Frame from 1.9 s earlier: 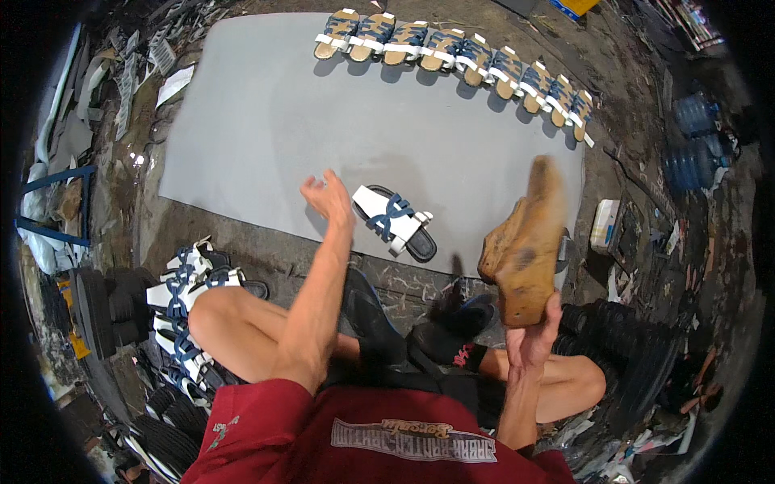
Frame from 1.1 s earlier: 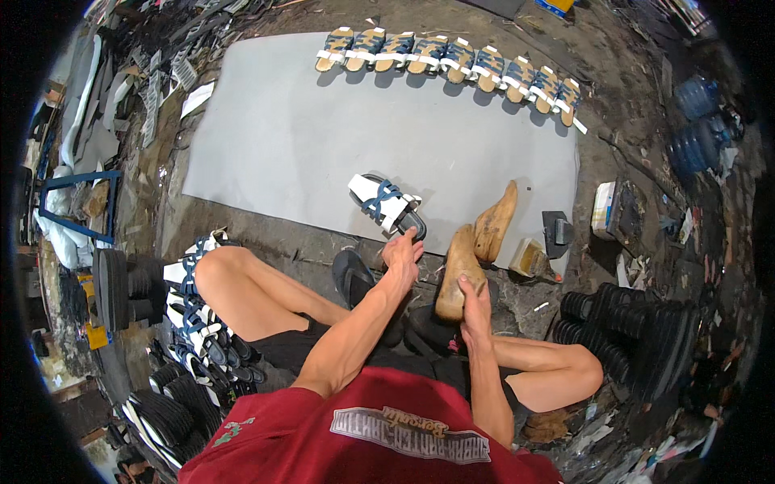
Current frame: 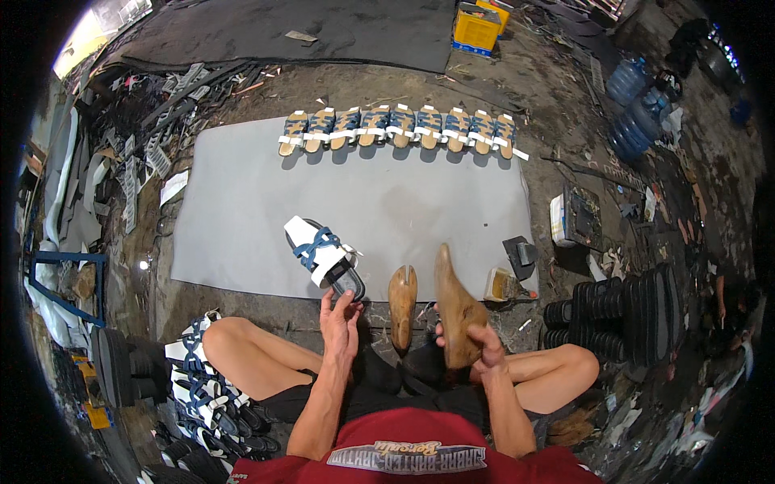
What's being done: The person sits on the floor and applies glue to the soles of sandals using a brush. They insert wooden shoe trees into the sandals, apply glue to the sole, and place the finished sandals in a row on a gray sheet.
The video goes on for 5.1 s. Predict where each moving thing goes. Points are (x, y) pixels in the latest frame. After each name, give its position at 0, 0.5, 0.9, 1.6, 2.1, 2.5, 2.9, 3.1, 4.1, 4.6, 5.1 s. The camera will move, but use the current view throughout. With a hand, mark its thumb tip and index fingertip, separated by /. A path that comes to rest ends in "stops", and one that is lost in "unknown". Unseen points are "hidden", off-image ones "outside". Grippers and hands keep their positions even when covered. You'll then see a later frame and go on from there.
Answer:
white and blue strapped sandal: (323, 258) (319, 256) (317, 246) (348, 269) (345, 272) (375, 302) (368, 338) (386, 362) (355, 342) (367, 324) (400, 331)
wooden shoe last: (458, 310) (418, 328) (399, 325) (392, 324) (377, 321) (404, 333) (383, 370) (384, 403) (370, 383) hidden hidden
glue brush with orange handle: (521, 293) (521, 293) (521, 293) (521, 293) (521, 293) (521, 293) (521, 293) (522, 293) (512, 279) (515, 299) (478, 308)
left hand: (350, 292)/(337, 284) (346, 291)/(335, 285) (346, 290)/(334, 281) (312, 300)/(330, 260) (359, 279)/(378, 270) (326, 313)/(330, 285) (336, 304)/(373, 292) (359, 316)/(397, 326) (312, 316)/(349, 315) (333, 291)/(372, 293) (361, 291)/(406, 296)
right hand: (479, 324)/(449, 300) (435, 346)/(426, 319) (417, 348)/(417, 319) (398, 335)/(406, 294) (383, 321)/(385, 281) (420, 307)/(409, 296) (448, 319)/(438, 318) (523, 290)/(513, 295) (503, 275)/(511, 278) (520, 292)/(520, 299) (443, 292)/(451, 283)

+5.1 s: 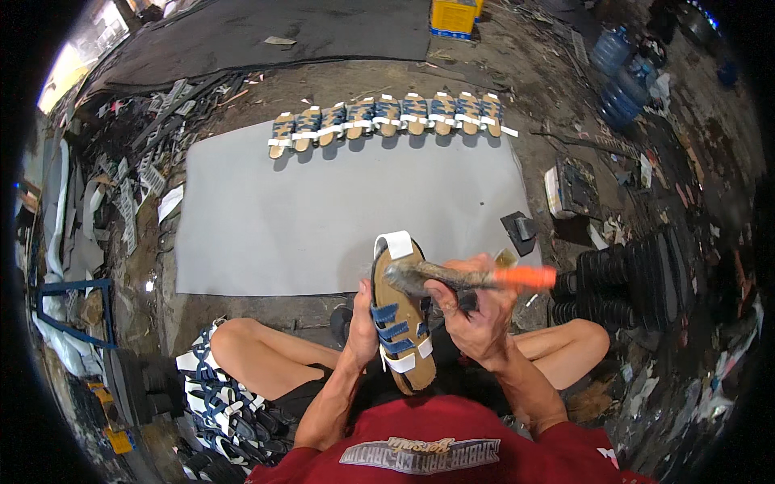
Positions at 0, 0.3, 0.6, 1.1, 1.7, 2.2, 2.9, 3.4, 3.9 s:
white and blue strapped sandal: (401, 315) (388, 315) (375, 314) (365, 319) (388, 362) (372, 340) (370, 335) (346, 324) (371, 319)
wooden shoe last: hidden hidden hidden hidden hidden hidden (391, 389) (388, 375) (386, 362)
glue brush with orange handle: (470, 277) (444, 298) (430, 289) (452, 260) (343, 344) (382, 303) (345, 339) (395, 309) (527, 255)
left hand: (357, 278)/(404, 280) (348, 288)/(392, 290) (331, 294)/(375, 285) (307, 308)/(351, 278) (362, 304)/(391, 296) (318, 292)/(363, 282) (321, 290)/(366, 289) (294, 291)/(338, 283) (338, 311)/(362, 297)
right hand: (436, 268)/(445, 259) (412, 300)/(423, 289) (403, 293)/(412, 280) (412, 265)/(424, 254) (362, 339)/(354, 316) (387, 310)/(377, 293) (362, 342)/(345, 321) (396, 317)/(382, 299) (513, 253)/(520, 264)

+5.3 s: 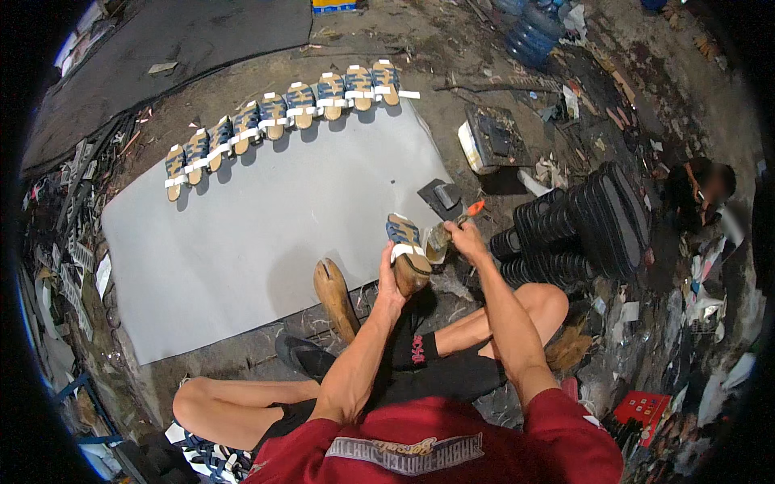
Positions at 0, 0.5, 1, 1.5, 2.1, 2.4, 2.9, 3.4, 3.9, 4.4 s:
white and blue strapped sandal: (407, 244) (404, 245) (410, 243) (406, 254) (357, 269) (339, 296) (328, 316) (292, 322) (294, 322) (295, 312)
wooden shoe last: (409, 276) (409, 272) (414, 269) (405, 282) (361, 332) (342, 367) (332, 385) hidden hidden hidden
glue brush with orange handle: (459, 221) (452, 226) (458, 225) (473, 222) (453, 227) (378, 306) (368, 308) (379, 304) (394, 245) (342, 315)
left hand: (392, 241)/(414, 243) (390, 241)/(411, 240) (394, 238)/(414, 239) (388, 248)/(407, 249) (324, 271)/(360, 261) (301, 303)/(322, 273) (287, 316)/(314, 288) (250, 330)/(289, 307) (256, 325)/(294, 304) (249, 322)/(288, 299)
right hand: (448, 223)/(453, 233) (446, 231)/(452, 239) (452, 222)/(445, 227) (461, 221)/(465, 237) (442, 235)/(433, 231) (337, 335)/(337, 308) (320, 337)/(314, 312) (342, 329)/(340, 311) (347, 296)/(339, 274) (314, 360)/(305, 335)

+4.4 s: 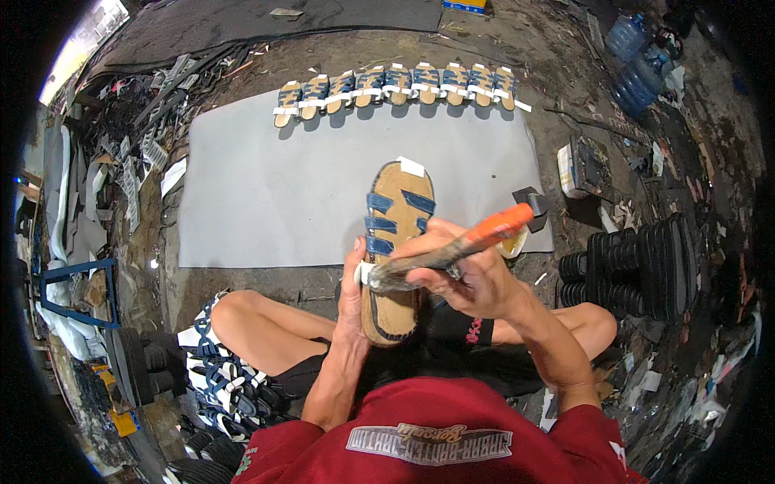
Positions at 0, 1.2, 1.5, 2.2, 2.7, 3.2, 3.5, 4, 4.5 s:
white and blue strapped sandal: (395, 246) (346, 226) (364, 227) (327, 241) (336, 238) (349, 243) (340, 230) (245, 139) (268, 124)
wooden shoe last: hidden (363, 294) (378, 306) (330, 296) (364, 290) (391, 283) (390, 264) (369, 262) (373, 264)
glue brush with orange handle: (451, 250) (428, 294) (431, 232) (526, 253) (530, 253) (530, 253) (530, 253) hidden hidden
left hand: (349, 240)/(390, 233) (311, 229)/(346, 215) (327, 232)/(358, 220) (293, 247)/(325, 233) (308, 250)/(334, 232) (317, 254)/(335, 234) (296, 235)/(315, 218) (229, 132)/(232, 129) (252, 110)/(256, 111)
right hand: (419, 280)/(414, 257) (410, 313)/(401, 299) (412, 251)/(402, 251) (532, 236)/(528, 244) (488, 255)/(493, 242) (388, 287)/(397, 257) (394, 278)/(402, 252) (390, 274)/(399, 261) (400, 274)/(407, 270)

